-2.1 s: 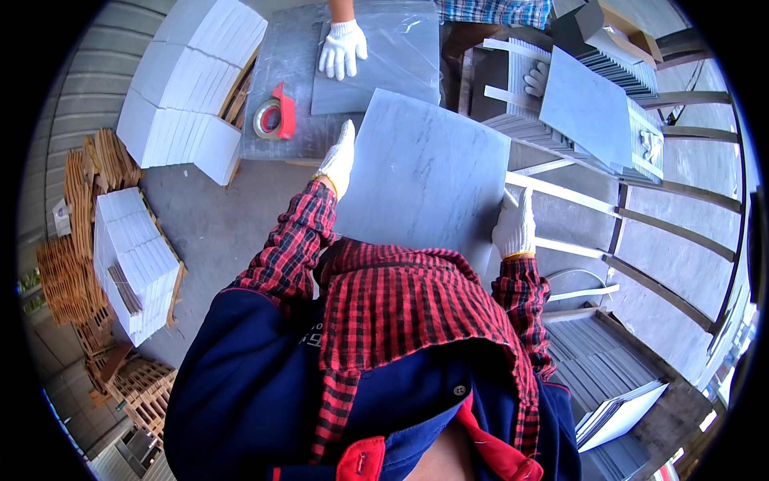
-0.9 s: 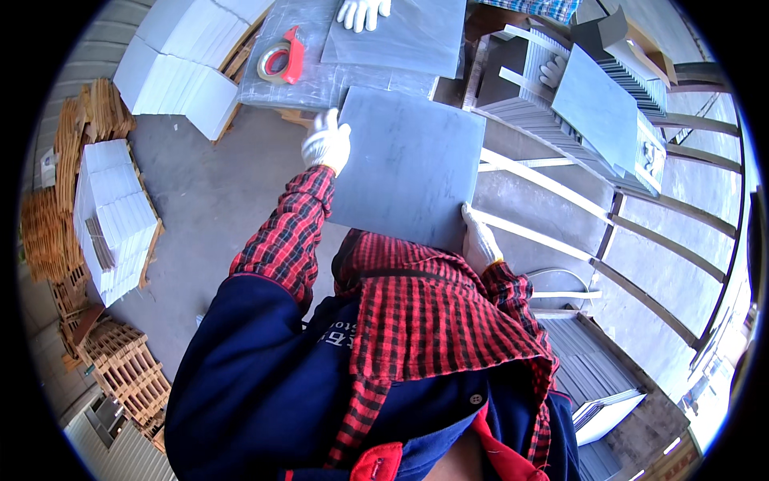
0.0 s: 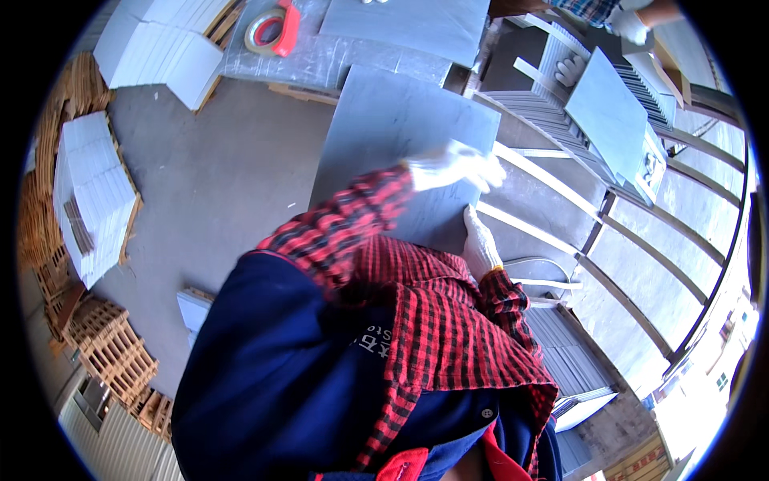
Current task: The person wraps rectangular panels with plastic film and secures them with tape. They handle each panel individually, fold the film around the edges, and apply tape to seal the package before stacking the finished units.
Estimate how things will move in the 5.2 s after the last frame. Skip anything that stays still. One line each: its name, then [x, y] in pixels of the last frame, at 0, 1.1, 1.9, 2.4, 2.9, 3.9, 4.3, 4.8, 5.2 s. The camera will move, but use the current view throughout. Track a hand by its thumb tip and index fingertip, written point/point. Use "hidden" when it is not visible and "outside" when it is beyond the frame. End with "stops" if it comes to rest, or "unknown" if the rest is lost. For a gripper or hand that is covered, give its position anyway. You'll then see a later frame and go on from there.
gray square stone panel: [405, 150] [420, 147] [407, 145] [421, 131] [414, 153] [448, 120] [400, 48] [405, 9] outside
left hand: [488, 156]/[497, 176] [357, 187]/[353, 180] [243, 335]/[245, 343] [261, 211]/[269, 207] [351, 121]/[353, 129] [329, 44]/[349, 35] [321, 46]/[331, 49] [351, 11]/[344, 15] outside
right hand: [470, 210]/[459, 210] [453, 167]/[452, 172] [396, 153]/[406, 157] [476, 165]/[475, 173] [479, 192]/[464, 198] [571, 138]/[540, 114] [530, 58]/[502, 67] [513, 39]/[496, 48] [515, 20]/[500, 28]

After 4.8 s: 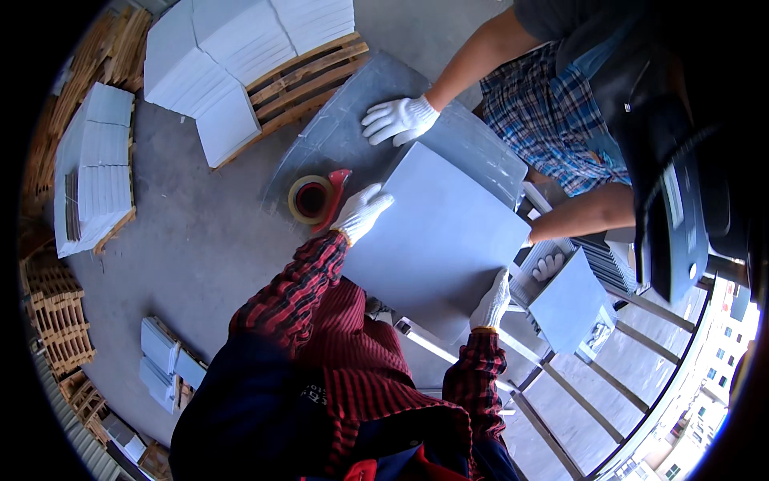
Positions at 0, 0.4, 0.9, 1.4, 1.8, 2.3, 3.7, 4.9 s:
gray square stone panel: [433, 232] [452, 209] [443, 197] [445, 198] [442, 196] [456, 210] hidden hidden
loose white work glove: hidden hidden hidden hidden hidden [402, 473] [402, 473] [389, 447]
left hand: [387, 200]/[379, 189] [405, 172]/[395, 165] [394, 156]/[389, 153] [387, 192]/[369, 169] [379, 177]/[366, 161] [441, 230]/[452, 208] outside outside
right hand: [506, 270]/[490, 268] [517, 240]/[502, 241] [506, 228]/[492, 233] [458, 264]/[470, 267] [457, 251]/[468, 256] [388, 343]/[385, 335] [404, 459]/[393, 457] [388, 454]/[389, 444]

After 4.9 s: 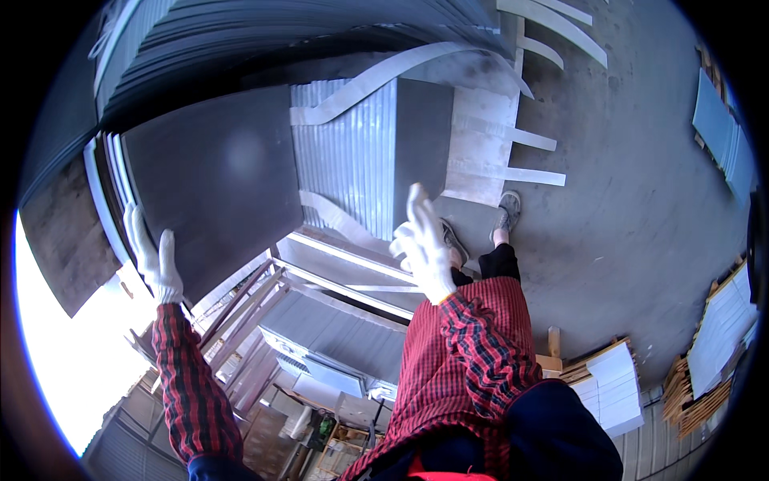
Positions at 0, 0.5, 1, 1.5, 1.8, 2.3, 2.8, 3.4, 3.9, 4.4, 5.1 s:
loose white work glove: [413, 218] [438, 90] [412, 153] [389, 206] [291, 137] [307, 144] stops
gray square stone panel: [422, 147] [422, 147] [422, 147] [422, 147] [422, 147] [422, 147] [424, 154] [482, 162] [578, 294] [627, 252] [509, 421]
left hand: [165, 232]/[136, 207] [145, 238]/[118, 215] [148, 236]/[120, 215] [155, 238]/[126, 215] [160, 227]/[131, 201] [164, 228]/[136, 201] [166, 224]/[138, 198] [167, 218]/[140, 196] [210, 244]/[162, 228] [490, 401]/[491, 384] [481, 430]/[477, 424]
right hand: [408, 224]/[413, 206] [433, 96]/[442, 77] [416, 157]/[437, 135] [380, 209]/[394, 188] [287, 195]/[295, 152] [417, 180]/[393, 164] [425, 176]/[402, 169] [490, 176]/[488, 171] [594, 341]/[608, 322] [635, 301]/[654, 287] [518, 480]/[503, 478]

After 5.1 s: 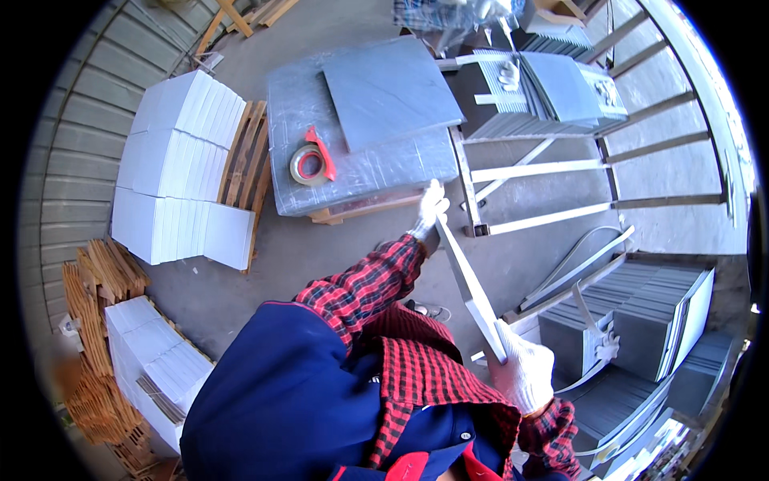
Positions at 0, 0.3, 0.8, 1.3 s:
gray square stone panel: [470, 289] [433, 245] [422, 183] [392, 148]
left hand: [432, 184]/[442, 187] [381, 160]/[385, 173] [345, 162]/[358, 164] [342, 139]/[331, 131]
right hand: [493, 353]/[498, 324] [469, 298]/[468, 271] [455, 190]/[456, 185] [415, 155]/[416, 137]

